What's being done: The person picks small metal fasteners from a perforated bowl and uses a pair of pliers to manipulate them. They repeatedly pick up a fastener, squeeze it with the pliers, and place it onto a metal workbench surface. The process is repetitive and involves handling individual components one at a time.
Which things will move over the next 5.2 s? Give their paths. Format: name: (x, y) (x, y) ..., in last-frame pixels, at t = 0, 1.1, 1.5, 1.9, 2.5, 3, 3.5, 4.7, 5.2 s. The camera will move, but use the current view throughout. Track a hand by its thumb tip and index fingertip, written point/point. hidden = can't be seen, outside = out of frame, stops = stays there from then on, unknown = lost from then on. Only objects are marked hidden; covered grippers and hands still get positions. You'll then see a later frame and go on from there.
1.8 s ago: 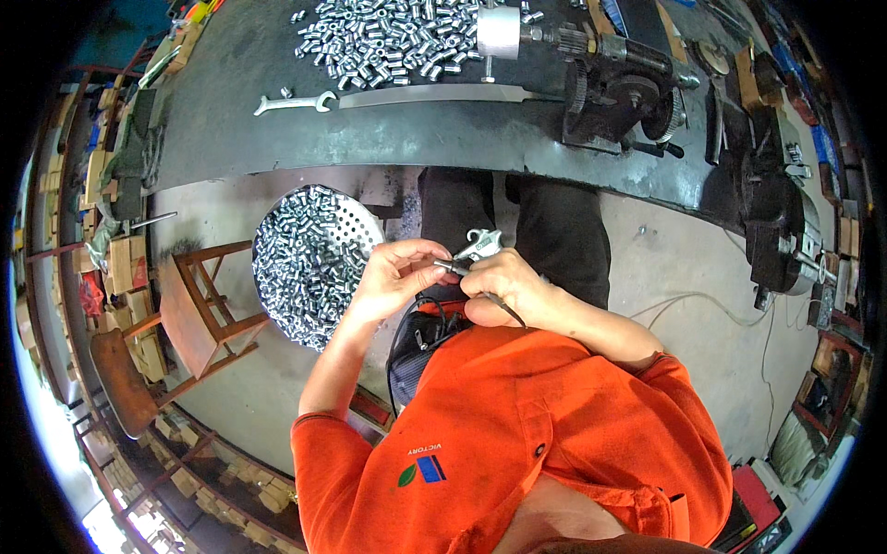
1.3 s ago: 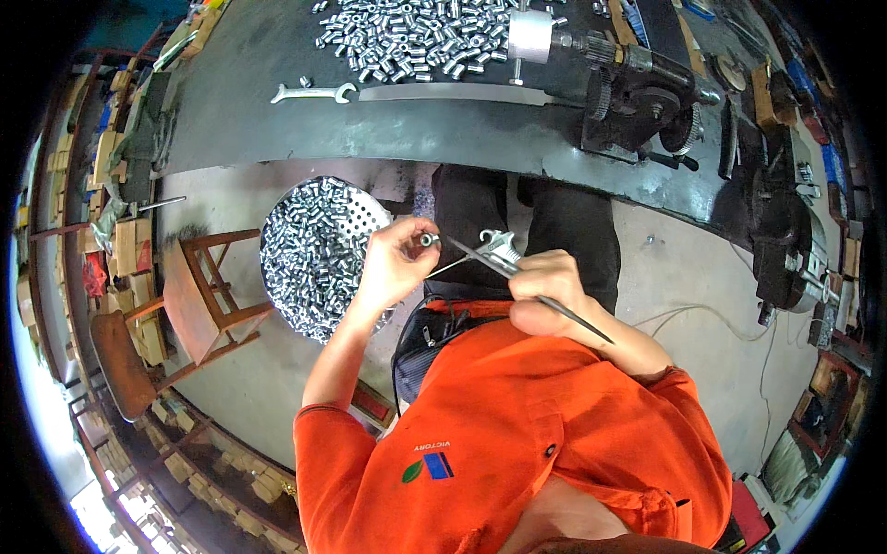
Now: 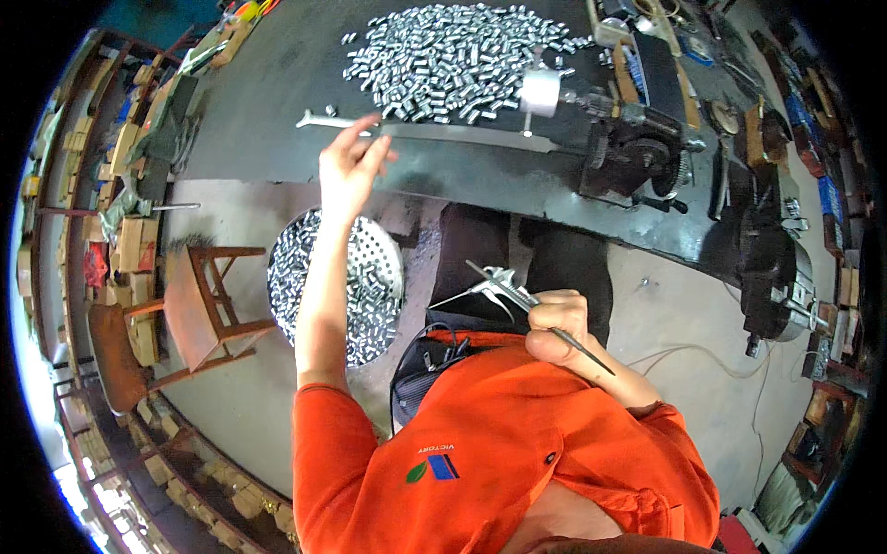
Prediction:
thin metal hand file: (543, 317) (503, 325) (501, 325) (496, 327) (509, 320) (532, 313) hidden (534, 337) (535, 336)
silver air blow gun: (496, 284) (496, 284) (496, 284) (496, 284) (496, 284) (490, 287) (492, 284) (500, 342) (500, 341)
small silver threaded fastener: hidden (434, 287) (448, 289) (461, 294) (469, 291) (428, 292) (449, 294) (420, 270) (433, 270)
left hand: (379, 146)/(373, 125) (422, 275)/(439, 284) (439, 278)/(456, 289) (462, 297)/(466, 288) (461, 277)/(468, 279) (432, 286)/(429, 286) (459, 280)/(459, 292) (420, 251)/(427, 266) (426, 257)/(438, 262)
right hand: (523, 337)/(552, 332) (492, 342)/(513, 332) (488, 339)/(506, 332) (483, 339)/(499, 332) (488, 333)/(510, 321) (499, 274)/(509, 273) (510, 287)/(516, 290) (523, 352)/(539, 349) (527, 348)/(541, 348)

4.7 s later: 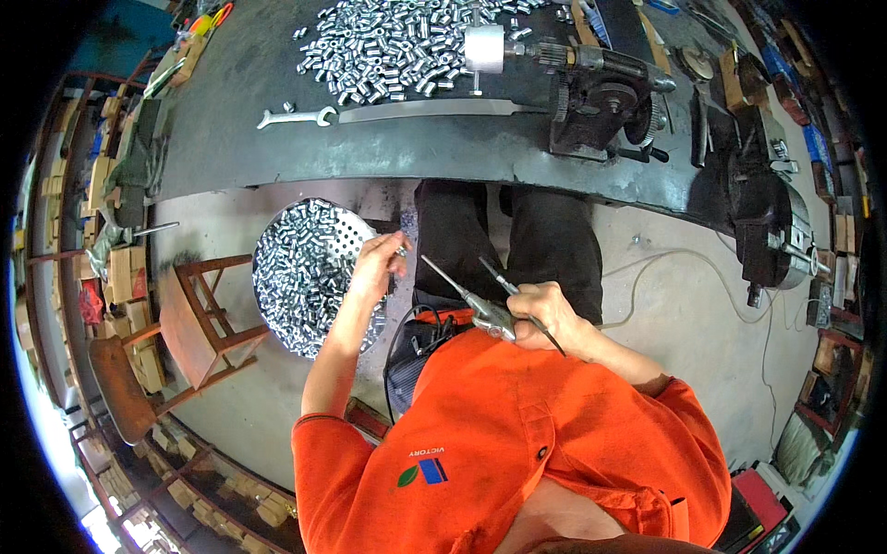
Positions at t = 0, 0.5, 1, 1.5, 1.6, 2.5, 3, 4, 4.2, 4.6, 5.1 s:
thin metal hand file: (524, 306) (525, 305) (527, 306) (526, 304) (526, 303) (488, 289) (488, 281) (508, 275) (512, 271) (510, 280) (512, 279)
silver air blow gun: (488, 314) (488, 313) (492, 313) (495, 313) (493, 310) (483, 251) stops
small silver threaded fastener: (402, 251) (414, 248) (407, 257) (399, 255) (404, 258) (446, 256) (445, 251) (442, 213) (431, 218) (462, 244) (469, 241)
left hand: (399, 231)/(408, 245) (405, 236)/(419, 240) (401, 243)/(412, 257) (397, 239)/(406, 253) (401, 243)/(409, 258) (439, 246)/(453, 253) (438, 241)/(453, 249) (421, 199)/(450, 208) (415, 201)/(439, 207) (453, 229)/(471, 240) (462, 225)/(475, 237)
right hand: (514, 322)/(530, 318) (518, 318)/(532, 317) (523, 318)/(534, 315) (517, 318)/(535, 314) (515, 317)/(534, 314) (474, 298)/(485, 292) (471, 291)/(482, 286) (478, 291)/(503, 278) (493, 288)/(520, 277) (487, 288)/(510, 280) (492, 283)/(508, 278)

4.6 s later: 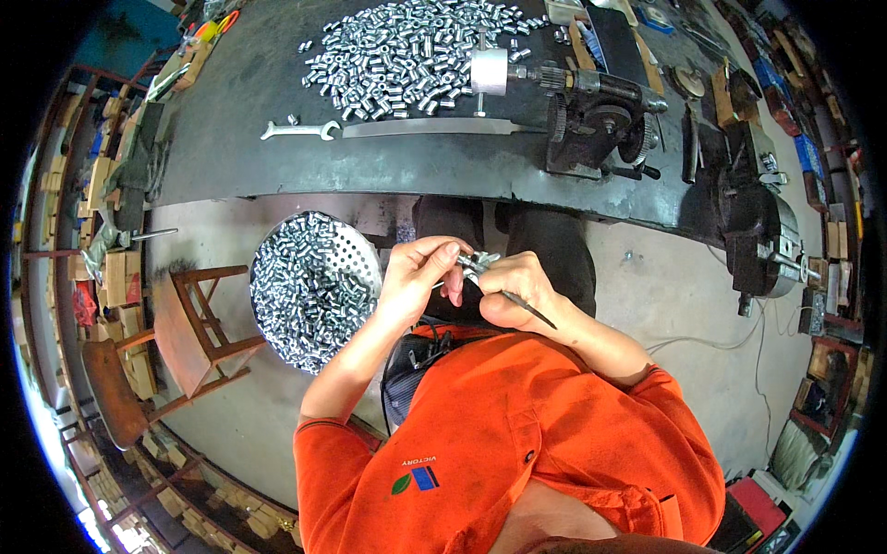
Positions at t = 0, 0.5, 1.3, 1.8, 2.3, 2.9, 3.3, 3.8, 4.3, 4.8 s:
thin metal hand file: (507, 294) (510, 293) (516, 283) (545, 300) (526, 292) (628, 328) (657, 333) (652, 331) (619, 315) (565, 305)
small silver threaded fastener: (462, 259) (468, 256) (469, 257) (427, 238) (476, 253) (692, 155) (744, 146) (755, 151) hidden hidden
left hand: (453, 244)/(470, 255) (462, 240)/(474, 252) (464, 245)/(472, 245) (426, 240)/(427, 230) (472, 251)/(477, 237) (697, 171)/(692, 163) (745, 158)/(739, 144) (751, 157)/(750, 143) (565, 214)/(570, 184) (339, 278)/(336, 277)
right hand: (485, 302)/(508, 294) (490, 296)/(506, 292) (485, 293)/(500, 289) (538, 324)/(558, 314) (508, 311)/(532, 295) (624, 332)/(629, 342) (659, 340)/(647, 347) (646, 338)/(646, 344) (613, 322)/(621, 333) (564, 311)/(574, 318)

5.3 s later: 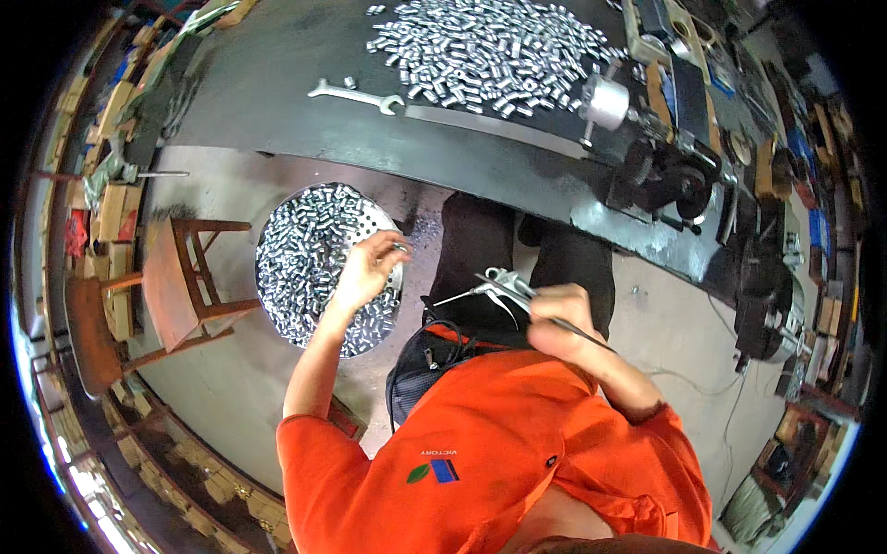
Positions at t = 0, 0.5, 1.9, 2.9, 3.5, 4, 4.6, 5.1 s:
thin metal hand file: (545, 313) (520, 315) (550, 306) (553, 314) (552, 323) (548, 316) (539, 316) (537, 311)
small silver threaded fastener: (401, 248) (475, 286) (481, 246) hidden hidden hidden hidden hidden
small silver threaded fastener: hidden hidden hidden hidden hidden (380, 248) (492, 282) (488, 293)
left hand: (400, 256)/(402, 246) (483, 299)/(491, 281) (478, 250)/(485, 236) (367, 274)/(358, 270) (379, 260)/(376, 256) (383, 244)/(384, 247) (487, 271)/(494, 277) (487, 283)/(492, 289)
right hand: (532, 329)/(552, 326) (506, 329)/(524, 322) (530, 321)/(555, 312) (541, 325)/(560, 325) (540, 336)/(557, 335) (538, 325)/(556, 326) (518, 321)/(529, 320) (517, 318)/(527, 318)

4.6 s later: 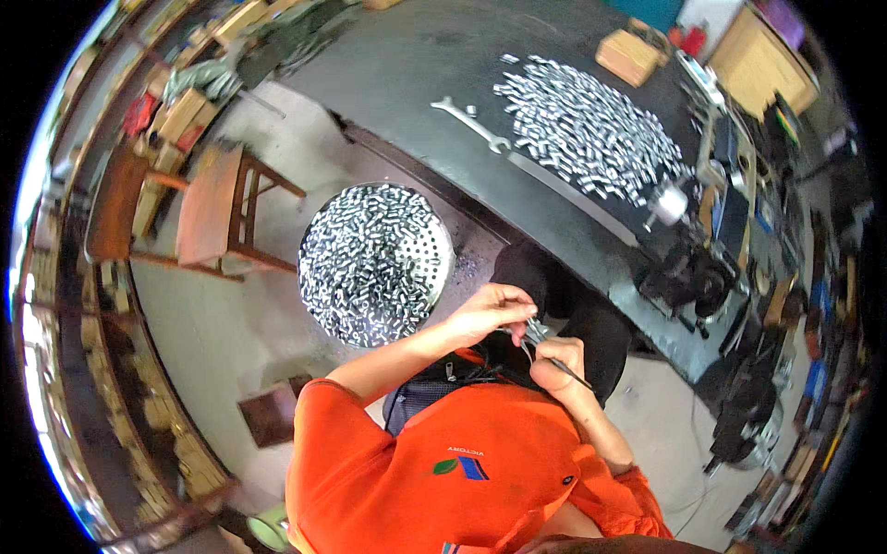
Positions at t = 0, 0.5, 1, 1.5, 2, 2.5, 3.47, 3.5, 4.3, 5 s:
thin metal hand file: (557, 363) (559, 356) (570, 360) (496, 407) (461, 388) (466, 402) (551, 381) (553, 381) (573, 350) (587, 358)
small silver threaded fastener: (529, 320) (526, 326) (500, 345) (444, 369) (413, 340) (432, 346) (505, 337) (504, 334) (503, 297) (515, 224)
left hand: (531, 308)/(532, 317) (530, 316)/(529, 324) (496, 337)/(501, 334) (434, 357)/(451, 362) (407, 349)/(418, 339) (427, 355)/(436, 351) (511, 351)/(517, 343) (510, 347)/(517, 340) (500, 304)/(507, 293) (523, 231)/(523, 217)
right hand: (537, 362)/(548, 364) (540, 357)/(548, 360) (545, 357)/(548, 367) (483, 397)/(491, 395) (459, 385)/(465, 376) (455, 388)/(472, 383) (525, 380)/(541, 374) (527, 382)/(543, 375) (570, 360)/(581, 369) (581, 371)/(580, 369)

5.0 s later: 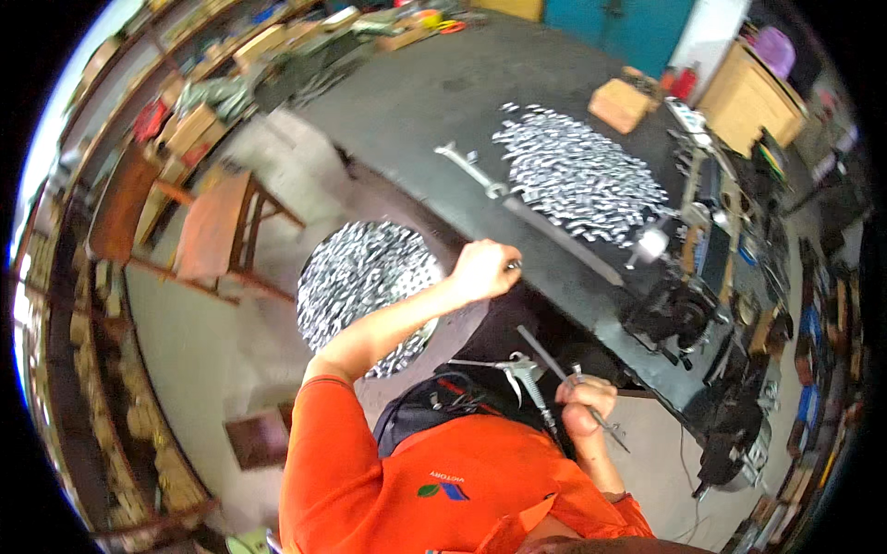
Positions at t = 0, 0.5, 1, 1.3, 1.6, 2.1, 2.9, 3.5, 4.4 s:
thin metal hand file: (575, 389) (580, 408) (560, 408) (564, 407) (558, 403) (532, 383) (568, 392) (552, 387) (565, 399)
small silver threaded fastener: hidden hidden hidden (413, 283) (434, 299) (499, 342) (492, 318) (506, 335) hidden
left hand: (519, 272)/(520, 259) (547, 153)/(548, 134) (395, 288)/(403, 278) (414, 291)/(416, 282) (433, 307)/(438, 297) (494, 353)/(502, 337) (490, 324)/(499, 314) (501, 341)/(513, 331) (489, 202)/(490, 188)
right hand: (569, 400)/(569, 400) (564, 411)/(582, 420) (547, 416)/(562, 420) (551, 414)/(564, 421) (544, 410)/(560, 414) (513, 387)/(529, 388) (553, 401)/(572, 404) (533, 387)/(554, 388) (558, 404)/(565, 414)

